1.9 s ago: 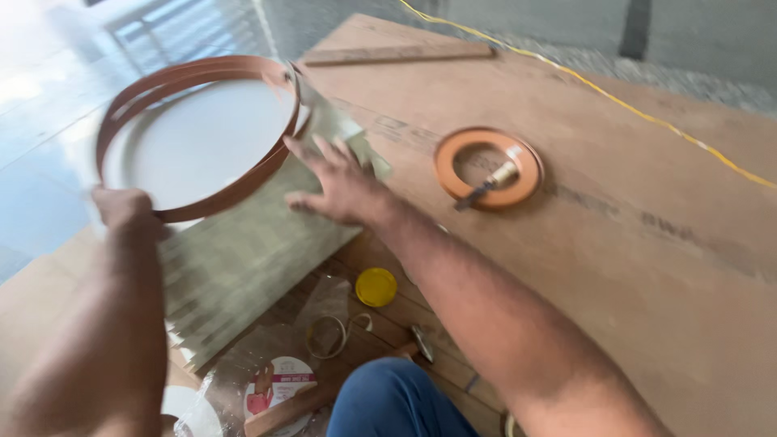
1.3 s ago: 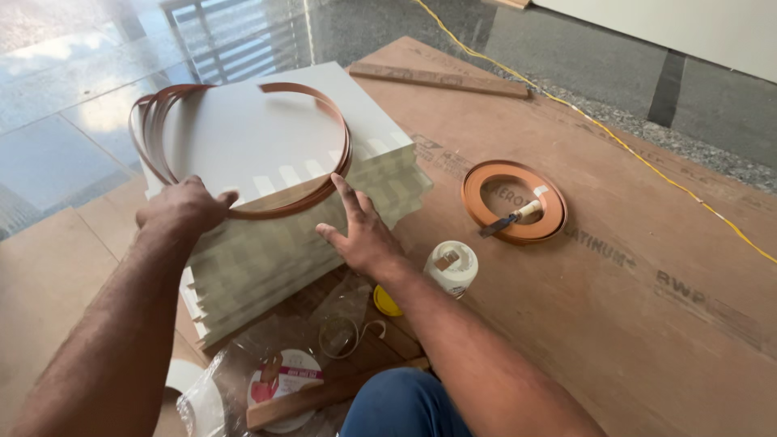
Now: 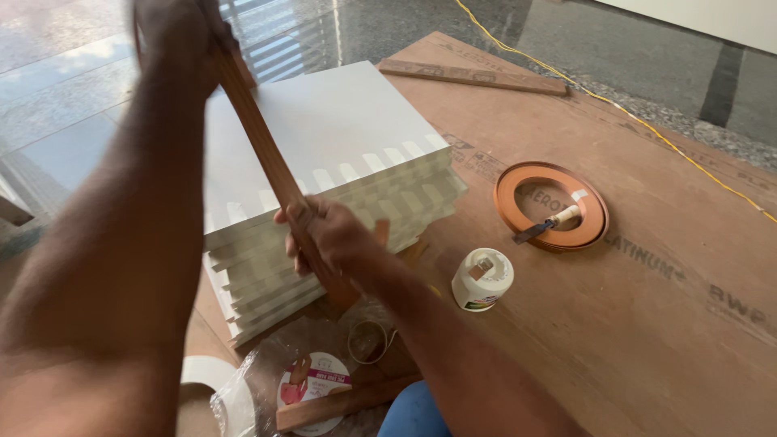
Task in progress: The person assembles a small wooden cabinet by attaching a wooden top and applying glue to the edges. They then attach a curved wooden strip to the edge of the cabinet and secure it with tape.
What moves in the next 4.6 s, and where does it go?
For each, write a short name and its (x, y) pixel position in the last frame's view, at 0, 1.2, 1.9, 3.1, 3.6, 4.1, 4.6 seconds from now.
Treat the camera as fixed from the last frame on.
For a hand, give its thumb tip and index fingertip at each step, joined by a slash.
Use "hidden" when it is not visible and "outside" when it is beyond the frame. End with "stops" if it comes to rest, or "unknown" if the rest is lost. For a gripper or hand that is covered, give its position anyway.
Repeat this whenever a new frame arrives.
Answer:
bundle of brown edge banding strips: (261, 146) (296, 241) (306, 254) hidden hidden hidden hidden
left hand: outside/(216, 9) (288, 137)/(261, 116) (302, 171)/(268, 138) unknown
right hand: (295, 200)/(280, 221) (313, 318)/(305, 337) (319, 317)/(364, 262) unknown

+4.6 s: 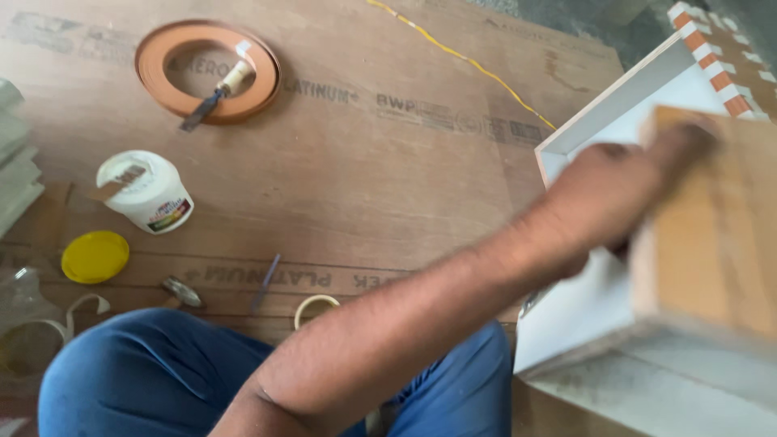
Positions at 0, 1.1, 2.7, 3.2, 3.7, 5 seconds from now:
drawer with wood-grain front: (674, 279) (385, 121) hidden hidden (405, 126) (414, 116)
small crumpled white cup: hidden (364, 262) (381, 256) (394, 277) (696, 353) hidden
left hand: (695, 127)/(672, 202) outside/(182, 26) unknown
right hand: (648, 107)/(643, 135) (618, 102)/(617, 139) (392, 250)/(391, 253) (404, 267)/(404, 269) (613, 354)/(607, 356) outside

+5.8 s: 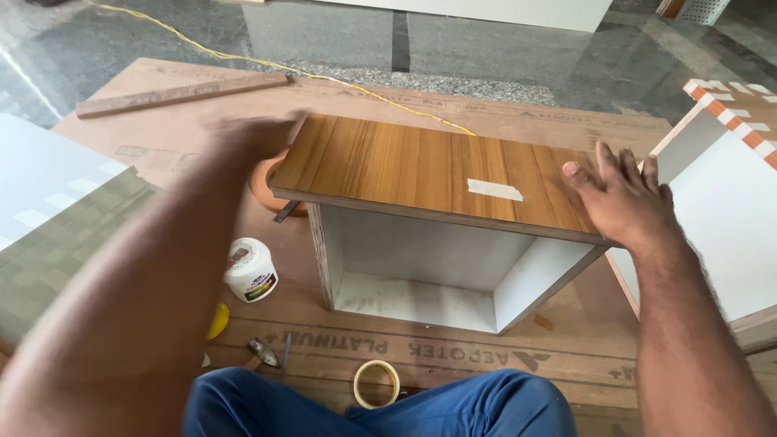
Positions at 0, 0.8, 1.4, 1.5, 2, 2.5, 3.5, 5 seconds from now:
drawer with wood-grain front: (431, 218) (455, 191) (436, 186) (436, 186) (436, 186) (441, 211) (434, 197) (437, 222)
left hand: (312, 129)/(300, 122) (382, 111)/(341, 85) outside/(762, 164) (651, 194)/(612, 151) (296, 111)/(252, 96) (330, 129)/(304, 111) (647, 234)/(657, 175) (292, 99)/(298, 128)
right hand: (564, 166)/(600, 141) (696, 209)/(705, 240) (504, 345)/(506, 335) (499, 362)/(519, 354) (488, 285)/(470, 263) (540, 151)/(568, 133) (707, 167)/(623, 168) (608, 167)/(638, 151)

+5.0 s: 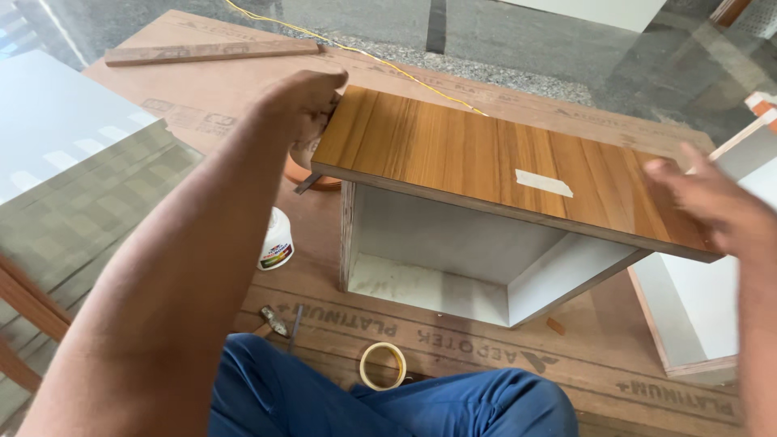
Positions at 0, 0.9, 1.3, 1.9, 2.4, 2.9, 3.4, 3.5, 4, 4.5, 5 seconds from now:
drawer with wood-grain front: (474, 212) (486, 190) (485, 176) (478, 182) (478, 182) (484, 191) (511, 235) (505, 222) (467, 208) (451, 202) (462, 214)
left hand: (338, 69)/(339, 101) (438, 179)/(427, 120) (435, 180)/(421, 124) (691, 202)/(675, 152) (330, 62)/(295, 84) (375, 81)/(335, 77) (355, 138)/(321, 120) (368, 133)/(332, 127) (350, 212)/(319, 193) (348, 234)/(328, 220) (340, 242)/(317, 221)
right hand: (662, 174)/(695, 161) (675, 133)/(673, 154) (723, 315)/(691, 314) outside (567, 124)/(590, 95) (737, 169)/(723, 200) outside/(735, 280) (754, 233)/(714, 267) (602, 280)/(603, 292) (546, 298)/(553, 307) (533, 316)/(574, 311)

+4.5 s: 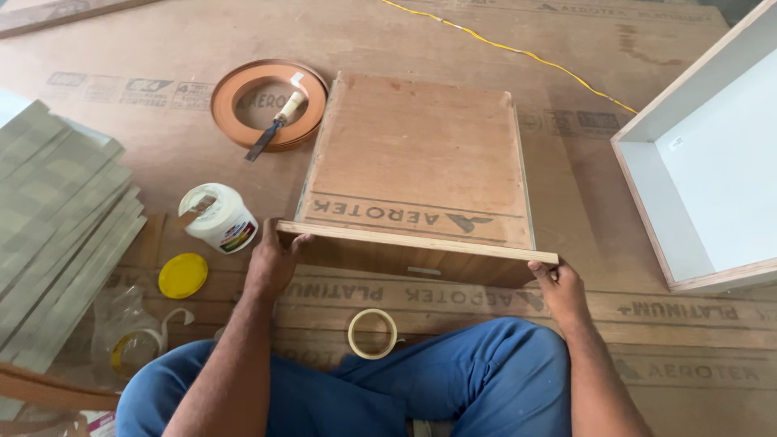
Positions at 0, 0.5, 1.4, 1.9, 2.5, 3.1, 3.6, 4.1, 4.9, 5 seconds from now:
single brown edge banding strip: hidden hidden outside (518, 85) (535, 279) (570, 262) (618, 289) stops
drawer with wood-grain front: (415, 182) (428, 195) stops
small flat glue spreader: (195, 211) (195, 211) (195, 211) (195, 211) (195, 211) (195, 211) (195, 211) (195, 211) (220, 212) (213, 215)
left hand: (308, 236)/(283, 223) (298, 251)/(268, 231) outside outside (324, 292)/(309, 295) (398, 242)/(399, 233) (413, 286)/(408, 269) (424, 353)/(392, 281) (213, 211)/(192, 224) (210, 218)/(198, 226)
right hand: (533, 263)/(542, 267) (521, 286)/(563, 270) (379, 358)/(375, 355) (651, 166)/(593, 171) outside outside (465, 305)/(467, 284) (432, 271)/(373, 256) (446, 266)/(462, 245) (439, 270)/(458, 250)

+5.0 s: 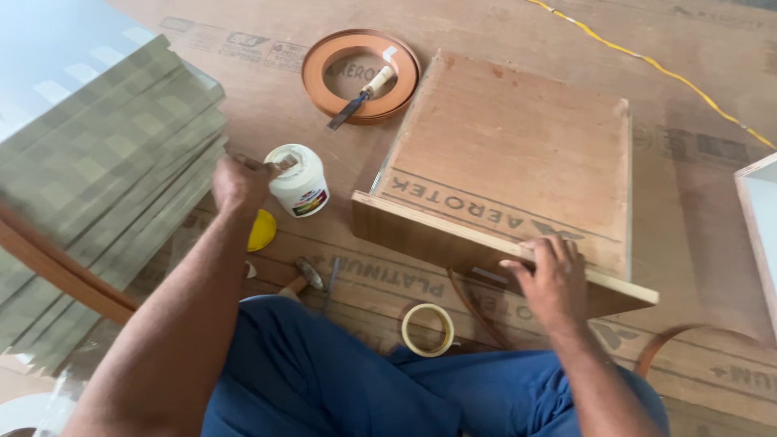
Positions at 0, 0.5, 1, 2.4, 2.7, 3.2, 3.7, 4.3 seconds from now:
small flat glue spreader: (279, 166) (283, 157) (271, 176) (444, 217) (459, 236) (474, 242) (454, 229) (477, 236)
left hand: (277, 169)/(264, 175) (274, 150)/(274, 152) (255, 177)/(253, 181) (437, 245)/(429, 229) (456, 266)/(448, 243) (457, 271)/(455, 248) (451, 256)/(445, 234) (468, 253)/(465, 233)
right hand: (500, 264)/(526, 246) (500, 255)/(521, 231) (570, 278)/(585, 264) (612, 288)/(620, 274) (627, 288)/(632, 276) (642, 294)/(646, 281) stops

